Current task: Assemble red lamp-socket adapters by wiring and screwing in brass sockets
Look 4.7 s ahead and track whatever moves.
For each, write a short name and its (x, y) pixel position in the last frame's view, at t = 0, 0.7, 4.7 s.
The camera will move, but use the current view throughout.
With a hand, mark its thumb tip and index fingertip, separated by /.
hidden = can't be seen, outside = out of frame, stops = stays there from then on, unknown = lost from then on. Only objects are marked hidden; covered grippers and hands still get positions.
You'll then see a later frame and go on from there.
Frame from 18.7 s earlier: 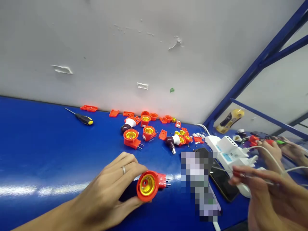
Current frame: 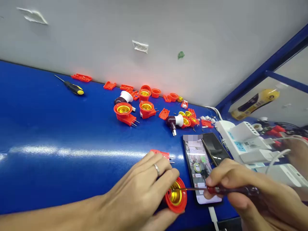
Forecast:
red round lamp socket with brass insert: (176, 195) (171, 185) (160, 166)
red plug base with metal prongs: (161, 155) (161, 155) (153, 163)
screwdriver with clear red handle: (217, 190) (217, 179) (271, 217)
left hand: (179, 188)/(177, 184) (168, 186)/(179, 170) (160, 187)/(163, 162)
right hand: (226, 191)/(222, 184) (227, 169)/(224, 170) (270, 192)/(251, 198)

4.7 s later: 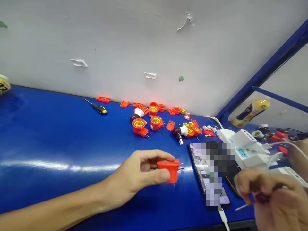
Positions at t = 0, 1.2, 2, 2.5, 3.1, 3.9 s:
red round lamp socket with brass insert: (169, 175) (180, 152) (170, 153) (170, 154) (171, 157) (171, 159)
red plug base with metal prongs: (169, 164) (169, 158) (173, 165) (174, 164) (175, 165) (175, 166)
screwdriver with clear red handle: (261, 199) (190, 146) (198, 136) (204, 128) (203, 129) (200, 132)
left hand: (178, 176)/(177, 162) (179, 159)/(178, 150) (171, 160)/(170, 152) (170, 161)/(171, 152) (171, 164)/(170, 156) (170, 166)/(169, 157)
right hand: (257, 180)/(247, 187) (175, 162)/(172, 132) (213, 106)/(194, 117) (208, 113)/(200, 129) (207, 114)/(200, 130) (203, 119)/(197, 133)

